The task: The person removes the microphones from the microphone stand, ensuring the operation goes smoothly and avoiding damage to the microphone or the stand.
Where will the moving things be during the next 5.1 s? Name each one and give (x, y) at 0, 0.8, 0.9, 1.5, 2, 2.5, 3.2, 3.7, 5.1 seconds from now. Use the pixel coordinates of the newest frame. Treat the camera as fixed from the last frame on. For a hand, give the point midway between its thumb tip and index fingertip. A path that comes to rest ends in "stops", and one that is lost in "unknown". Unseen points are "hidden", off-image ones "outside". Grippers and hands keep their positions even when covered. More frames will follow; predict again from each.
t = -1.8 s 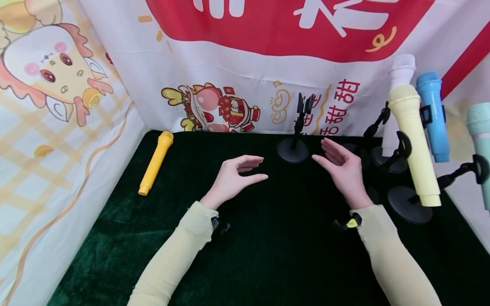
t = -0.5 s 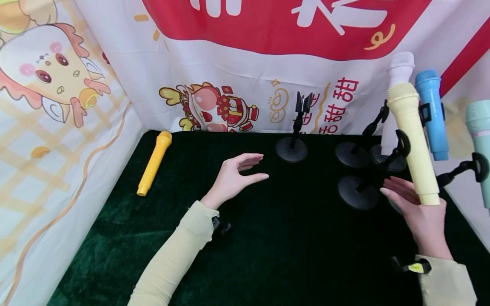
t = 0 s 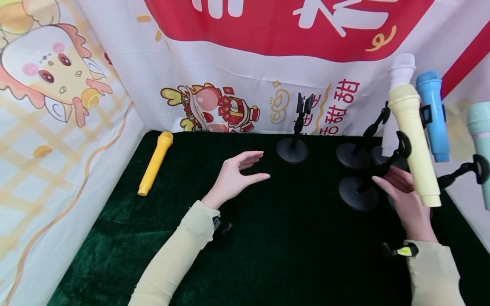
pale yellow microphone: (414, 143) (414, 143) (415, 143) (391, 139) (353, 141) (322, 143) (295, 139) stops
black microphone stand with round base: (372, 178) (371, 178) (371, 178) (353, 175) (324, 177) (300, 178) (283, 177) stops
left hand: (261, 162) (261, 161) (261, 161) (261, 160) (261, 160) (261, 159) (258, 154) (262, 149) (291, 123)
right hand: (377, 172) (369, 168) (369, 168) (348, 165) (319, 168) (296, 171) (277, 168) stops

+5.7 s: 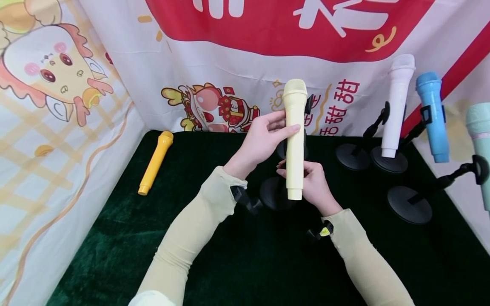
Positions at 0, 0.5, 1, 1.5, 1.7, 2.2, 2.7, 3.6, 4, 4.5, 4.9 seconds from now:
pale yellow microphone: (295, 139) (295, 131) (295, 122) (294, 118) (294, 118) (293, 119) (294, 119) (294, 119) (294, 118) (294, 114) (294, 111)
left hand: (292, 119) (293, 113) (294, 104) (293, 99) (293, 99) (291, 109) (290, 124) (290, 129) (291, 127) (290, 124) (290, 120)

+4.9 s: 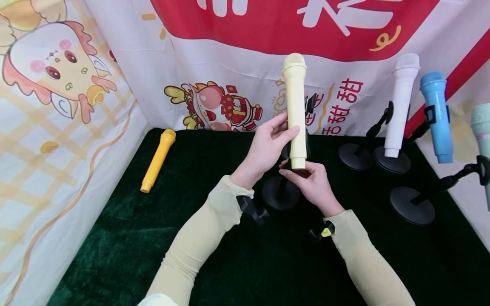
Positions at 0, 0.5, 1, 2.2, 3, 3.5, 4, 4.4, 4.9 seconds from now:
pale yellow microphone: (296, 110) (296, 105) (295, 97) (258, 78) (248, 89) (241, 104) (229, 117) (220, 127) (208, 141)
left hand: (292, 119) (293, 114) (291, 104) (258, 88) (246, 103) (237, 116) (226, 128) (216, 137) (204, 149)

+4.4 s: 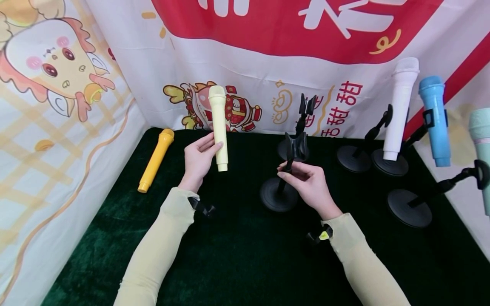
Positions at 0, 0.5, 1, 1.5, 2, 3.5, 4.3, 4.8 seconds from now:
pale yellow microphone: (220, 128) (207, 142) (192, 148) (179, 157) (176, 161) stops
left hand: (215, 137) (202, 149) (187, 154) (174, 161) (169, 164) (199, 139) (247, 141) (280, 145)

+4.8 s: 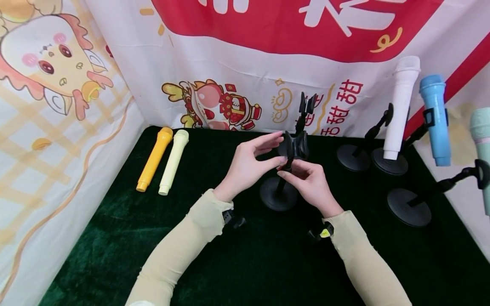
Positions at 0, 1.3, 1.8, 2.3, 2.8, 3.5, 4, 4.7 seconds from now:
left hand: (280, 144) (292, 154) (292, 155) (290, 157) (289, 159) (287, 162) stops
right hand: (277, 169) (276, 173) (275, 175) (275, 176) (275, 176) (274, 177) (274, 181) (275, 183)

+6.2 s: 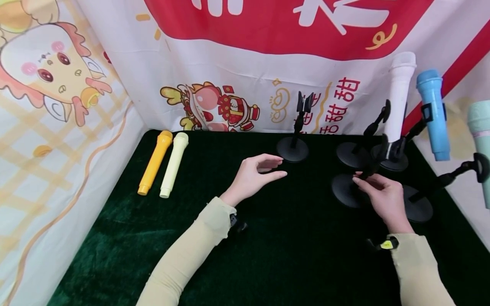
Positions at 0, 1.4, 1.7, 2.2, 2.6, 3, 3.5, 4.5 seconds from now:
black microphone stand with round base: (365, 174) (384, 173) stops
white microphone: (397, 102) (397, 102) (397, 102) (397, 102) (397, 102) (397, 102) (395, 102) (379, 102)
black microphone stand with round base: (364, 139) (364, 139) (364, 139) (364, 139) (364, 139) (364, 139) (367, 133) (351, 137)
left hand: (280, 165) (280, 163) (279, 162) (277, 162) (279, 162) (277, 162) (275, 162) (269, 155)
right hand: (351, 177) (357, 186) (346, 169) (356, 144) (364, 132) (368, 127) (368, 126) (351, 128)

